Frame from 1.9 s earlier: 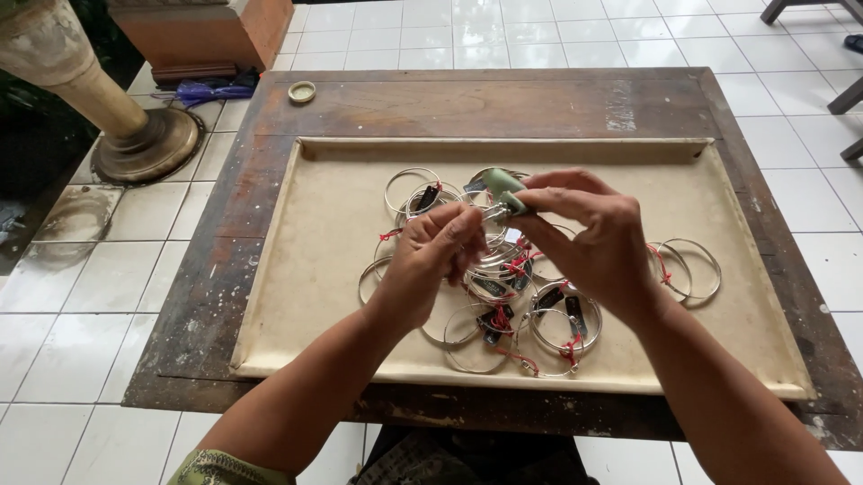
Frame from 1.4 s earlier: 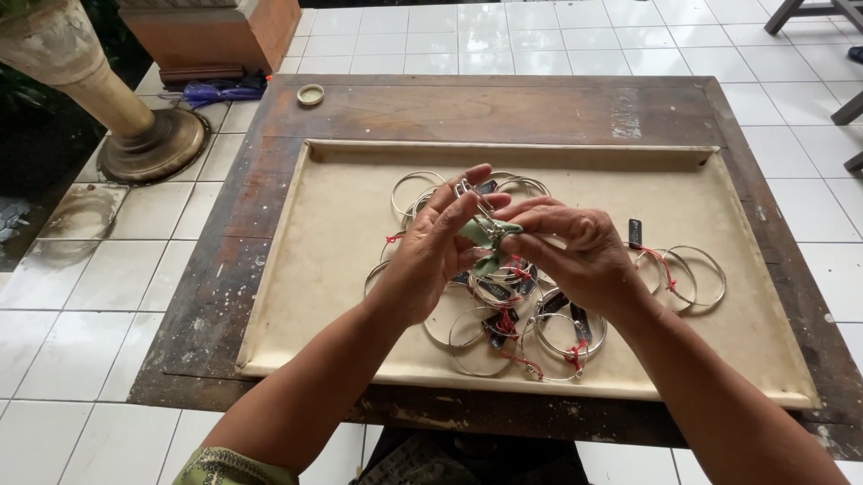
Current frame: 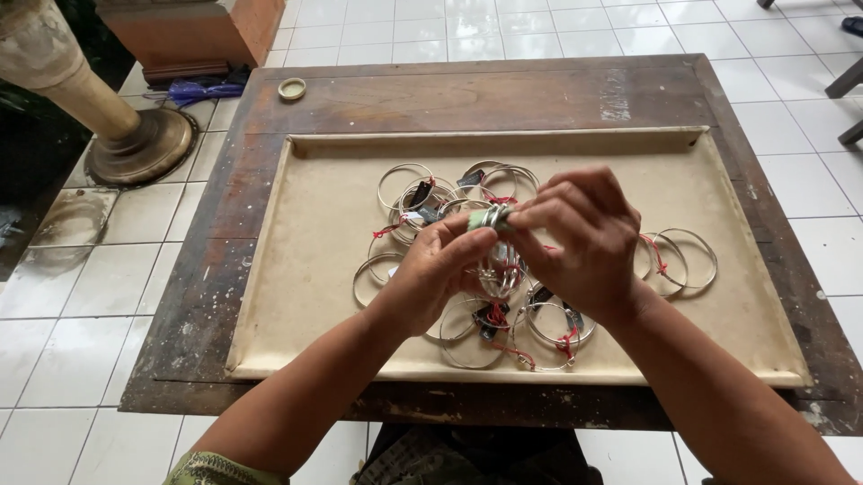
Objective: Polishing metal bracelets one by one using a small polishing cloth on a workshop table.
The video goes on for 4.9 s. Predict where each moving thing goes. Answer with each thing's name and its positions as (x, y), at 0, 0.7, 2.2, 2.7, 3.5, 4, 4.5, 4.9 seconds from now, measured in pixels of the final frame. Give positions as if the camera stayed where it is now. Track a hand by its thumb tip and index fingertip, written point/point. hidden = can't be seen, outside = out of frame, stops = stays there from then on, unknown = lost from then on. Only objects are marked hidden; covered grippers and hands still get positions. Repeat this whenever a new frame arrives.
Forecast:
green polishing cloth: (485, 218) (579, 141) (543, 189) (557, 170) (527, 201) (548, 171) (500, 208) (504, 195)
set of silver bangles: (496, 251) (462, 203) (507, 235) (483, 204) (488, 231) (497, 213) (505, 246) (516, 226)
left hand: (489, 239)/(508, 223) (488, 243)/(459, 146) (506, 246)/(514, 229) (480, 220)/(494, 219) (484, 221)/(496, 220) (484, 224)/(493, 215) (504, 245)/(513, 244) (511, 257)/(512, 251)
right hand: (506, 209)/(516, 225) (582, 157)/(590, 153) (520, 210)/(516, 198) (556, 197)/(538, 140) (520, 217)/(508, 198) (563, 200)/(547, 143) (524, 217)/(499, 202) (529, 193)/(505, 183)

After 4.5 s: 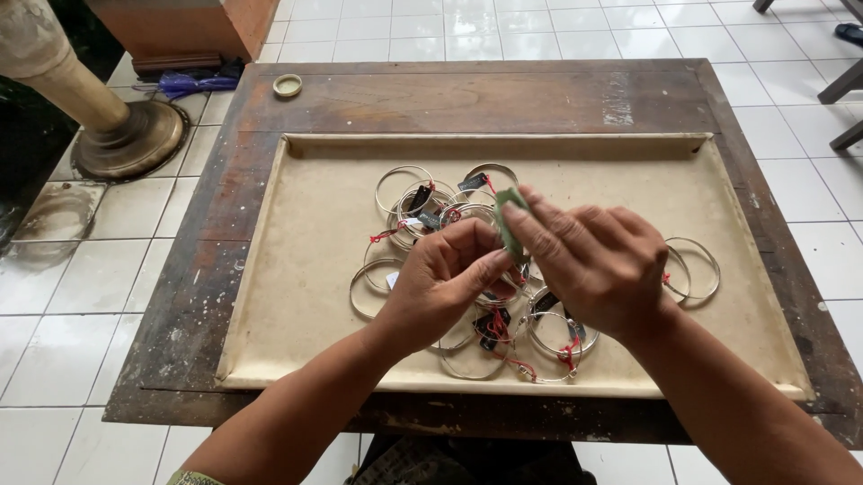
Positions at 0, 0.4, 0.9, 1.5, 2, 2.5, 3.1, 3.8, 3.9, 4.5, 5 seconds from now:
green polishing cloth: (510, 220) (513, 204) (504, 227) (521, 207) (516, 224) (520, 205) (526, 203) (525, 193) (546, 182) (524, 212) (504, 230)
set of silver bangles: (514, 259) (525, 237) (506, 267) (529, 241) (496, 251) (508, 245) (503, 234) (506, 227) (496, 212) (512, 257) (504, 275)
left hand: (513, 257)/(522, 256) (519, 270)/(520, 263) (505, 254)/(512, 257) (520, 270)/(522, 266) (498, 246)/(501, 234) (511, 253)/(516, 252) (506, 254)/(514, 256) (497, 244)/(509, 228) (482, 226)/(494, 211) (506, 254)/(519, 244) (510, 262)/(511, 265)
right hand: (534, 229)/(509, 213) (539, 204)/(515, 192) (526, 242)/(509, 240) (537, 206)/(534, 202) (524, 225)/(522, 233) (537, 204)/(529, 203) (537, 202)/(535, 197) (542, 205)/(532, 182) (560, 191)/(554, 167) (528, 211)/(520, 199) (525, 240)/(511, 236)

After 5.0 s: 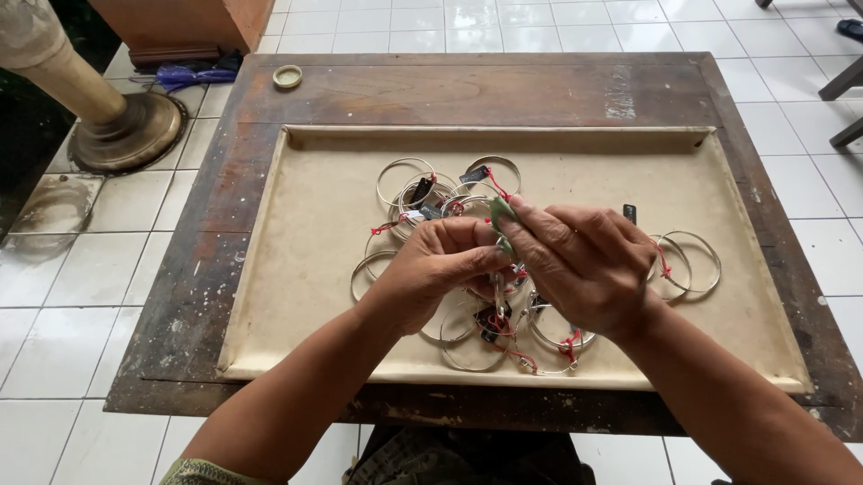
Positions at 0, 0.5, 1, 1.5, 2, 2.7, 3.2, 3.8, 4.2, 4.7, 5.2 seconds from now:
green polishing cloth: (503, 221) (510, 214) (519, 201) (551, 189) (516, 199) (515, 207) (510, 214) (516, 207) (518, 204) (492, 250) (483, 256)
set of silver bangles: (503, 267) (526, 243) (508, 242) (494, 200) (505, 243) (536, 234) (515, 252) (537, 234) (514, 212) (479, 213) (473, 222)
left hand: (509, 254)/(509, 257) (536, 290)/(526, 294) (523, 267)/(523, 248) (476, 223)/(479, 188) (503, 239)/(517, 260) (532, 275)/(534, 275) (521, 262)/(526, 265) (526, 273)/(525, 276) (492, 240)/(503, 226) (448, 180)/(474, 157) (481, 210)/(480, 175)
right hand: (524, 231)/(510, 227) (518, 215)/(498, 203) (529, 200)/(515, 192) (555, 190)/(548, 168) (533, 204)/(517, 194) (522, 207)/(501, 186) (524, 211)/(512, 204) (516, 208)/(508, 201) (514, 210)/(517, 212) (497, 258)/(492, 255) (483, 258)/(478, 257)

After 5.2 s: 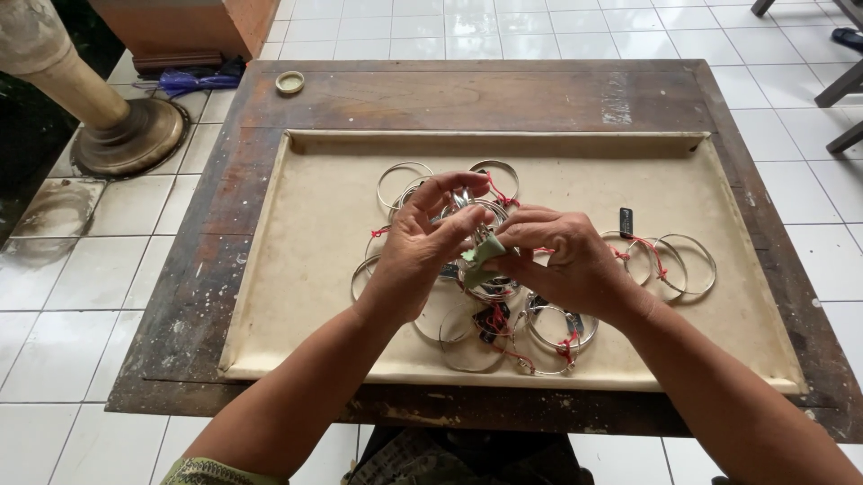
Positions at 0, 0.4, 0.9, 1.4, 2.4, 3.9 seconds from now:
green polishing cloth: (484, 257) (512, 214) (523, 202) (517, 216) (518, 216) (516, 227)
set of silver bangles: (475, 224) (490, 224) (515, 228) (516, 248) (519, 244) (488, 221)
left hand: (482, 212)/(482, 178) (477, 207)/(485, 206) (513, 244)/(527, 247) (518, 260)/(528, 274) (525, 268)/(530, 261) (466, 210)/(480, 230)
right hand: (484, 259)/(479, 258) (511, 218)/(518, 217) (532, 196)/(538, 193) (527, 212)/(526, 208) (535, 207)/(533, 219) (524, 211)/(527, 186)

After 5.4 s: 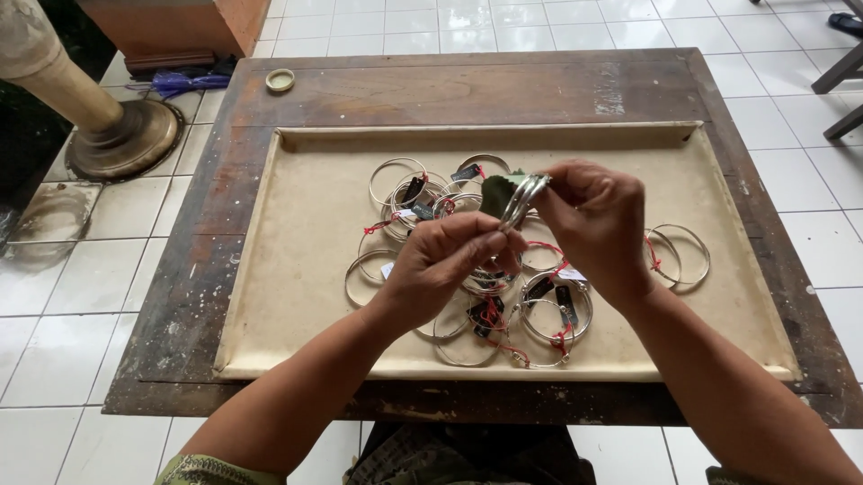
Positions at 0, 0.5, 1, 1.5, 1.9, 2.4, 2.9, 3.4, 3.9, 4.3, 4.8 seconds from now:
green polishing cloth: (503, 195) (497, 212) (500, 198) (506, 207) (505, 197) (497, 210) (518, 213) (538, 193) (506, 202) (495, 218) (493, 220)
set of silver bangles: (519, 209) (498, 243) (518, 216) (507, 227) (508, 221) (491, 237) (522, 228) (494, 192) (483, 192) (512, 243) (528, 238)
left hand: (502, 237)/(522, 247) (508, 241)/(515, 256) (510, 247)/(515, 258) (495, 232)/(513, 246) (488, 225)/(506, 238) (489, 229)/(498, 241) (505, 261)/(520, 253) (485, 231)/(493, 210) (481, 220)/(489, 205) (511, 259)/(516, 263) (526, 285)/(533, 289)
right hand: (522, 181)/(518, 190) (509, 216)/(511, 203) (523, 188)/(523, 193) (526, 197)/(518, 192) (520, 188)/(515, 187) (517, 208)/(500, 201) (527, 206)/(513, 191) (540, 185)/(532, 164) (515, 195)/(504, 170) (519, 212)/(497, 198) (496, 222)/(491, 232)

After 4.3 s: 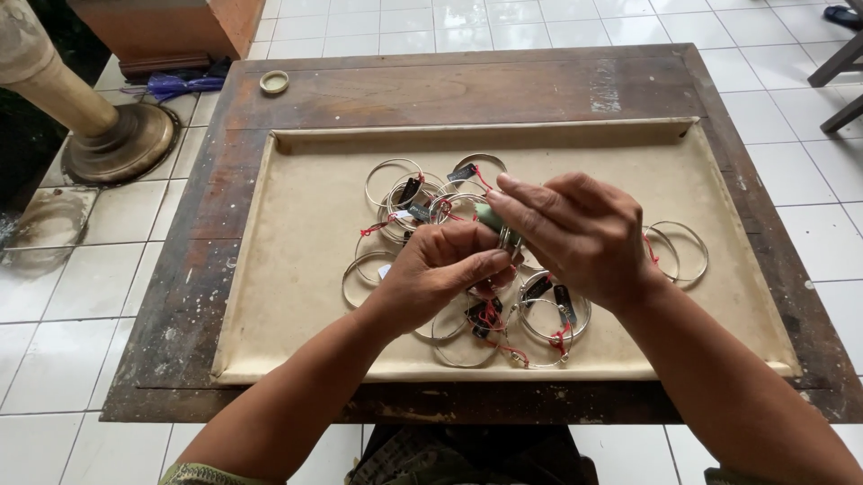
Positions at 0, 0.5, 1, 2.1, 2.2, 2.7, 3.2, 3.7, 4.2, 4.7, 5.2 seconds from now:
green polishing cloth: (491, 217) (490, 220) (512, 212) (534, 218) (532, 216) (520, 211) (492, 196) (488, 224) (498, 211) (495, 200) (501, 214)
set of silver bangles: (508, 242) (525, 237) (484, 190) (498, 225) (496, 225) (489, 226) (488, 220) (488, 249) (489, 223) (507, 219) (498, 233)
left hand: (508, 259)/(513, 262) (523, 284)/(531, 288) (471, 221)/(488, 219) (477, 226)/(497, 243) (479, 227)/(498, 245) (471, 220)/(490, 241) (475, 225)/(502, 240) (495, 247)/(504, 249) (496, 258)/(487, 253) (500, 252)/(511, 254) (488, 242)/(500, 260)
right hand: (515, 211)/(493, 198) (493, 221)/(488, 231) (507, 213)/(503, 178) (525, 202)/(560, 179) (522, 203)/(557, 176) (506, 197)/(561, 177) (497, 205)/(488, 190) (499, 218)/(483, 208) (509, 205)/(494, 190) (509, 196)/(488, 190) (516, 204)/(497, 196)

